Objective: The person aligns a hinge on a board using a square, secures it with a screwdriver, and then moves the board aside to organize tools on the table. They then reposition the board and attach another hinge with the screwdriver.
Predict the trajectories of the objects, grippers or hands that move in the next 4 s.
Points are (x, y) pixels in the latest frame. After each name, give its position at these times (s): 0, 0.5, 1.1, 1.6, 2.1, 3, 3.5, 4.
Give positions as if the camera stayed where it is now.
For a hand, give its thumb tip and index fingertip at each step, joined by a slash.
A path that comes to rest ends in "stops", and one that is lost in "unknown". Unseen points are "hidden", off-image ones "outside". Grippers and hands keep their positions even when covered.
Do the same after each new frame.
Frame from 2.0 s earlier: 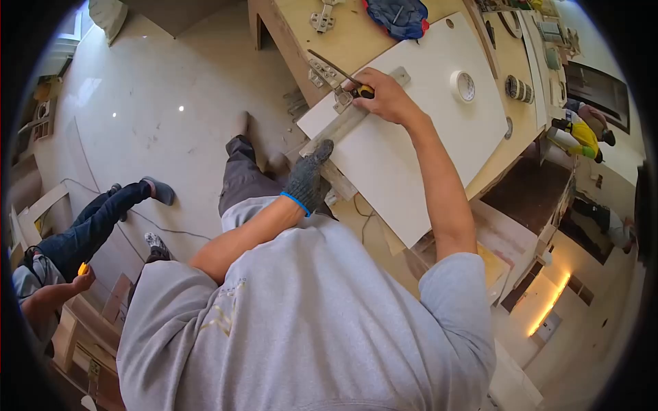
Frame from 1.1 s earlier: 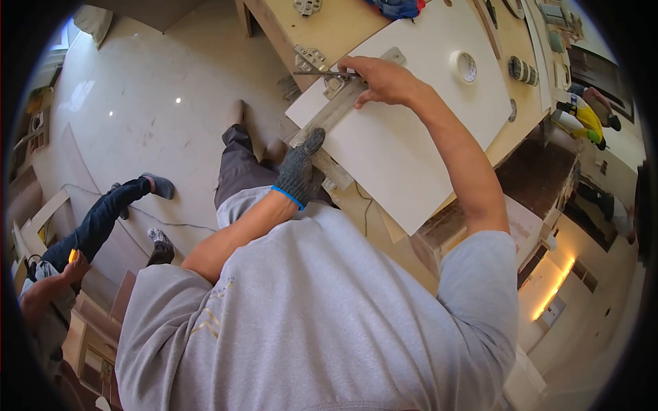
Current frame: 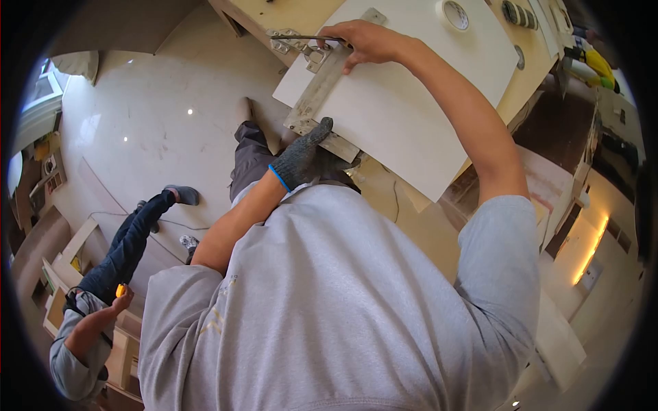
black and yellow screwdriver: (329, 39) (326, 40) (329, 42) (326, 42) (329, 40) (325, 38) (327, 25) outside
metal try square: (320, 89) (317, 91) (320, 89) (319, 91) (321, 88) (323, 76) (328, 72) (333, 70)
left hand: (331, 123)/(343, 122) (344, 137)/(344, 130) (348, 136)/(345, 129) (345, 134)/(339, 125) (282, 129)/(269, 112) (336, 89)/(300, 63) (330, 84)/(298, 64) (332, 84)/(295, 62)
right hand: (347, 69)/(324, 44) (347, 69)/(321, 43) (350, 71)/(322, 43) (347, 71)/(324, 42) (350, 70)/(326, 42) (348, 72)/(321, 42) (334, 51)/(327, 29) outside

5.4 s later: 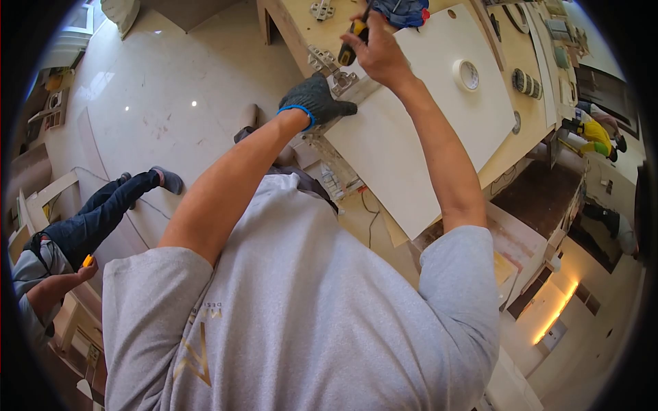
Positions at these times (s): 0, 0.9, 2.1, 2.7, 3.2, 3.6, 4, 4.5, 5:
black and yellow screwdriver: (361, 26) (346, 28) (308, 44) (308, 42) (307, 41) (309, 41) (309, 42) (352, 53) (339, 159)
right hand: (341, 36)/(356, 19) (334, 43)/(343, 26) (305, 56)/(313, 44) (307, 51)/(309, 43) (306, 52)/(309, 45) (307, 51)/(312, 45) (305, 52)/(312, 45) (337, 69)/(353, 63) (326, 169)/(343, 136)

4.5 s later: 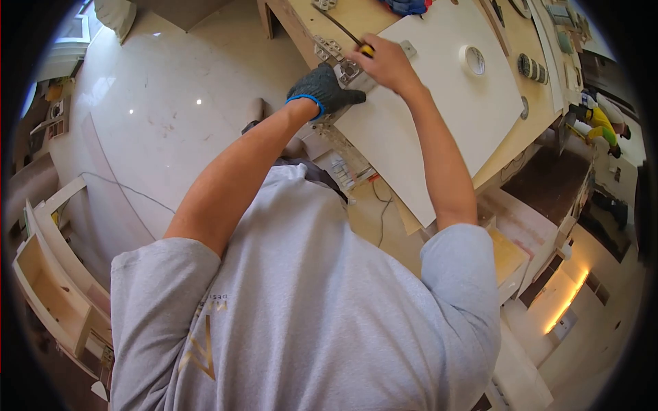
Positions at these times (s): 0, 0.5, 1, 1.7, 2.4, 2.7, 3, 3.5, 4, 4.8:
black and yellow screwdriver: (357, 42) (350, 147) (377, 83) (378, 70) (376, 68) (368, 63) (368, 66) (381, 69) (382, 74) (377, 71)
metal try square: (357, 87) (359, 87) (360, 87) (355, 87) (346, 100) (333, 92) (332, 93) (341, 106) stops
left hand: (363, 101)/(334, 71) (364, 100)/(336, 75) (362, 100)/(338, 71) (361, 98)/(336, 70) (325, 44)/(316, 43) (325, 44)/(318, 41) (320, 68)/(300, 61) (340, 130)/(341, 133) (336, 125)/(334, 123) (337, 140)/(335, 141)
right hand: (343, 59)/(358, 52) (337, 157)/(353, 125) (376, 89)/(369, 64) (381, 89)/(358, 62) (377, 87)/(363, 64) (364, 82)/(358, 63) (365, 82)/(357, 59) (368, 85)/(370, 61) (373, 89)/(367, 59) (376, 88)/(360, 63)

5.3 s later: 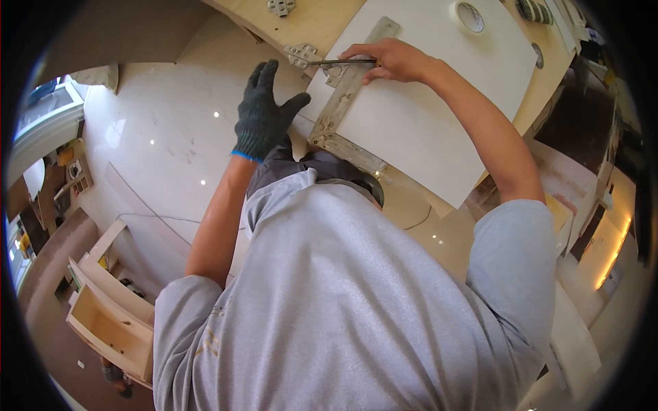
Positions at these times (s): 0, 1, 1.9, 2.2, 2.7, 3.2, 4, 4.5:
black and yellow screwdriver: (363, 62) (392, 59) (365, 44) (358, 47) (362, 48) (360, 52) (371, 54) (370, 56)
left hand: (303, 96)/(266, 64) (339, 142)/(345, 141) (346, 138)/(352, 133) (277, 97)/(279, 94) (295, 45)/(290, 44) (308, 51)/(286, 41) (341, 94)/(281, 41) (339, 92)/(277, 40)
right hand: (365, 80)/(341, 57) (371, 83)/(347, 49) (367, 79)/(342, 59) (368, 81)/(344, 59) (366, 80)/(343, 58) (366, 79)/(343, 58) (365, 78)/(343, 56) (365, 81)/(346, 43)

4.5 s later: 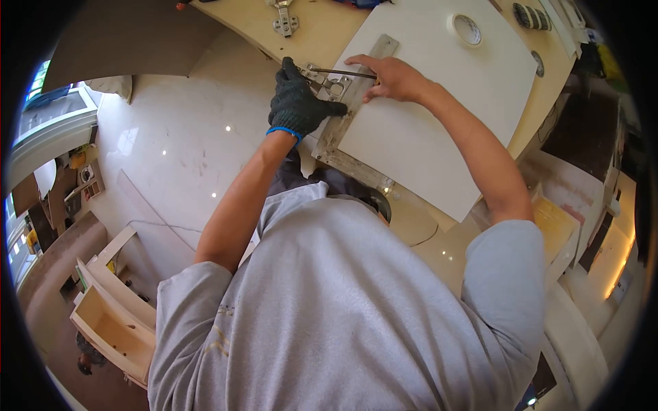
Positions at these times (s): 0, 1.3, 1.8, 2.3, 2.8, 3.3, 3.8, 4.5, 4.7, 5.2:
black and yellow screwdriver: (363, 76) (380, 39) (386, 43) stops
metal try square: (340, 119) (345, 105) (347, 101) (342, 105) (344, 104) (342, 103) (342, 106) (336, 119) (338, 109) (342, 103)
thin metal scriber: hidden outside outside (333, 17) (340, 78) (343, 78) (337, 79) (329, 77) (340, 77) (327, 28)
right hand: (365, 98)/(347, 62) (380, 53)/(383, 39) outside (347, 22)/(339, 18) (350, 77)/(354, 75) (349, 79)/(352, 77) (351, 77)/(350, 78) (343, 78)/(343, 77) (348, 78)/(352, 75) (323, 26)/(329, 23)

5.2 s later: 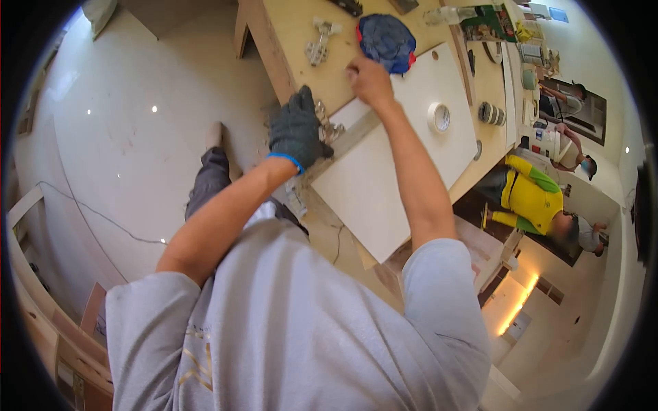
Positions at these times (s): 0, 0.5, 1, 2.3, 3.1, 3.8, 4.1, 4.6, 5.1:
black and yellow screwdriver: (397, 119) (397, 119) (397, 119) (397, 119) (410, 113) (375, 243) (370, 238) (372, 239) (379, 242)
metal try square: (336, 149) (336, 148) (334, 151) (332, 154) (335, 150) (326, 165) stops
small screw: hidden (347, 41) (343, 126) (335, 128) (341, 129) hidden hidden hidden hidden
right hand: (346, 71)/(349, 70) (346, 43)/(345, 39) (347, 132)/(347, 125) (340, 129)/(343, 125) (423, 136)/(431, 123) (319, 220)/(339, 193) (316, 217)/(334, 191) (317, 221)/(340, 191) (323, 224)/(348, 198)

